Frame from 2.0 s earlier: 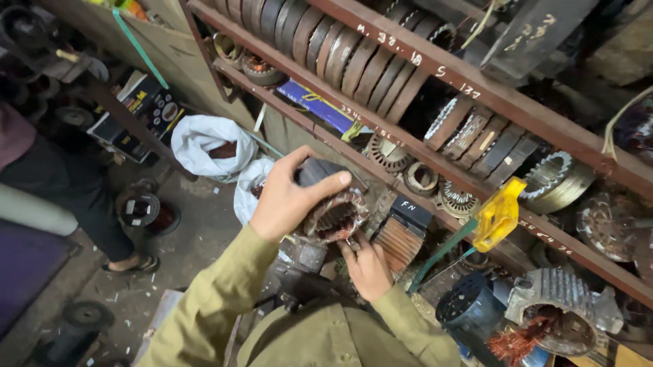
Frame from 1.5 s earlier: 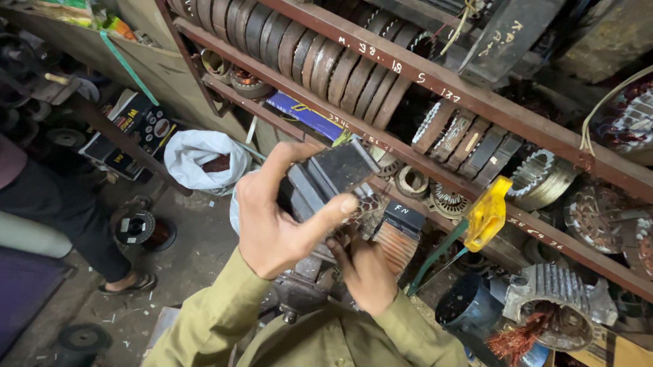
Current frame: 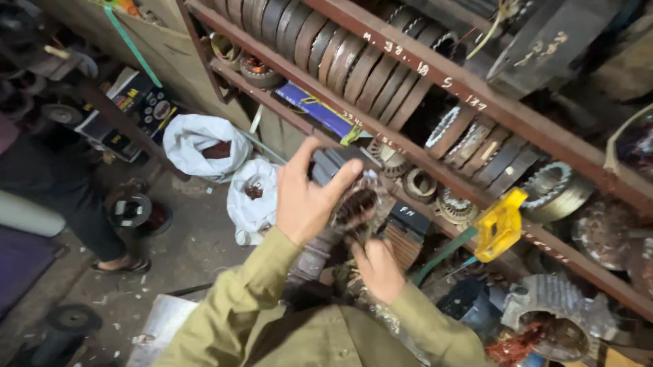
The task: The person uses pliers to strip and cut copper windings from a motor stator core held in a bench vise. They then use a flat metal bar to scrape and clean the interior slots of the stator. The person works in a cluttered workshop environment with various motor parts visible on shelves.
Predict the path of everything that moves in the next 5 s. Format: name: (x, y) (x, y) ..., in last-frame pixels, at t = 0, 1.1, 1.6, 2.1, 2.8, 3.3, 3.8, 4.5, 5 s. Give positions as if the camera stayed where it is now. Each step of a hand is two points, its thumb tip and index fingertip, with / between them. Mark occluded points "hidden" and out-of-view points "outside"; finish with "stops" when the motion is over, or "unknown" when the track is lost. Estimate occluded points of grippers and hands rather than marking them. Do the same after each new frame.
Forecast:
grey motor stator with copper windings: (349, 192) (335, 209) (319, 219) (345, 197) (364, 180) (352, 174) (362, 176) (347, 194) (350, 202)
metal pliers: (361, 238) (366, 243) (373, 247) (366, 246) hidden hidden hidden (366, 241) (367, 242)
left hand: (372, 156)/(346, 135) (319, 170)/(317, 179) (331, 212)/(315, 199) (367, 200)/(338, 166) (392, 211)/(362, 147) (371, 194)/(337, 155) (365, 192)/(339, 160) (345, 165)/(327, 162) (364, 202)/(340, 175)
right hand: (351, 234)/(355, 236) (356, 245)/(366, 245) (377, 256)/(380, 239) (358, 248)/(361, 232) (366, 241)/(361, 231) (360, 239)/(357, 223) (368, 242)/(366, 235) (353, 243)/(361, 252) (362, 250)/(365, 232)

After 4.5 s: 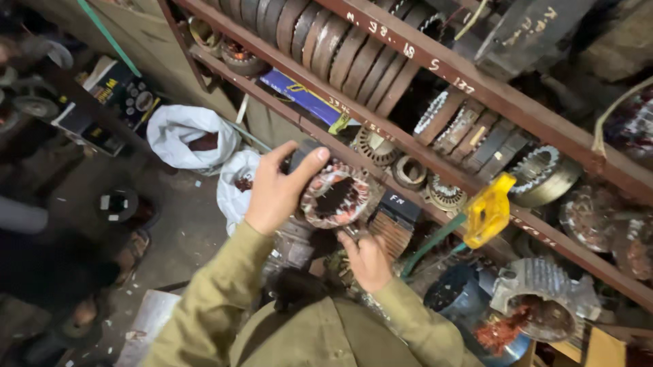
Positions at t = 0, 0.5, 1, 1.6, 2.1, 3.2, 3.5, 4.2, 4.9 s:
grey motor stator with copper windings: (331, 188) (331, 197) (347, 205) (322, 183) (352, 170) (354, 168) (346, 173) (336, 196) (295, 227)
metal pliers: (353, 234) (354, 236) (354, 240) hidden hidden (365, 229) (363, 218) (367, 245) (340, 240)
left hand: (327, 158)/(310, 155) (346, 197)/(321, 169) (371, 213)/(342, 161) (342, 175)/(311, 153) (379, 159)/(345, 136) (347, 164)/(329, 145) (339, 130)/(324, 127) (327, 161)/(320, 161) (309, 194)/(303, 202)
right hand: (340, 237)/(348, 245) (349, 245)/(351, 226) (345, 244)/(349, 231) (348, 241)/(348, 224) (343, 228)/(341, 217) (350, 230)/(350, 229) (346, 226)/(351, 231) (352, 239)/(352, 228) (336, 250)/(340, 230)

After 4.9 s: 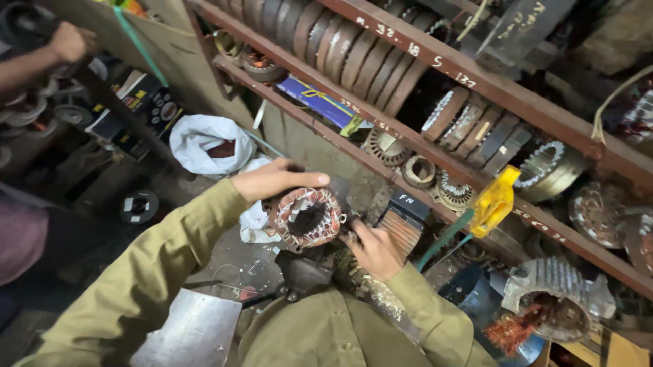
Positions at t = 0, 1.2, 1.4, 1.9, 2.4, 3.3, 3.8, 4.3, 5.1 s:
grey motor stator with copper windings: (308, 212) (352, 158) (367, 153) (377, 152) (356, 141) (354, 137) (337, 166) (348, 155) (343, 144)
metal pliers: (351, 231) (357, 218) hidden hidden hidden (370, 212) (363, 224) (357, 225) hidden
left hand: (321, 180)/(316, 191) (387, 162)/(358, 118) (398, 164)/(366, 115) (387, 168)/(365, 117) (367, 143)/(343, 114) (362, 126)/(339, 121) (353, 161)/(329, 145) (355, 163)/(331, 123) (342, 158)/(320, 114)
right hand: (347, 240)/(351, 222) (350, 218)/(355, 210) (353, 222)/(355, 209) (361, 217)/(362, 203) (360, 219)/(358, 206) (361, 217)/(361, 208) (359, 230)/(361, 213) (349, 230)/(350, 217) (361, 220)/(356, 213)

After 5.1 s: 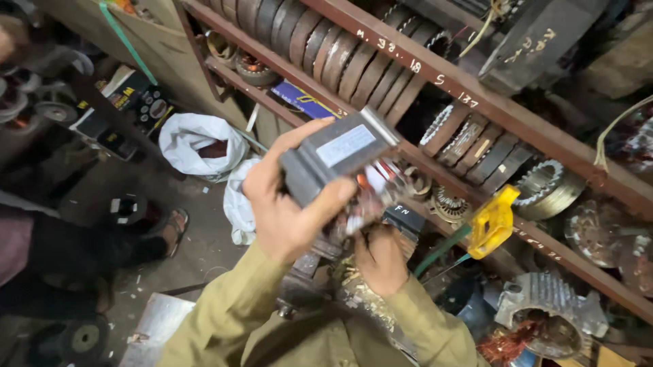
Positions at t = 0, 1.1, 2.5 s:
grey motor stator with copper windings: (345, 170) (332, 206) (319, 220)
metal pliers: hidden (355, 254) (395, 236)
left hand: (344, 187)/(321, 137) (311, 176)/(313, 168) (337, 210)/(318, 164)
right hand: (359, 235)/(353, 227) (345, 248)/(346, 251) (383, 240)/(386, 219)

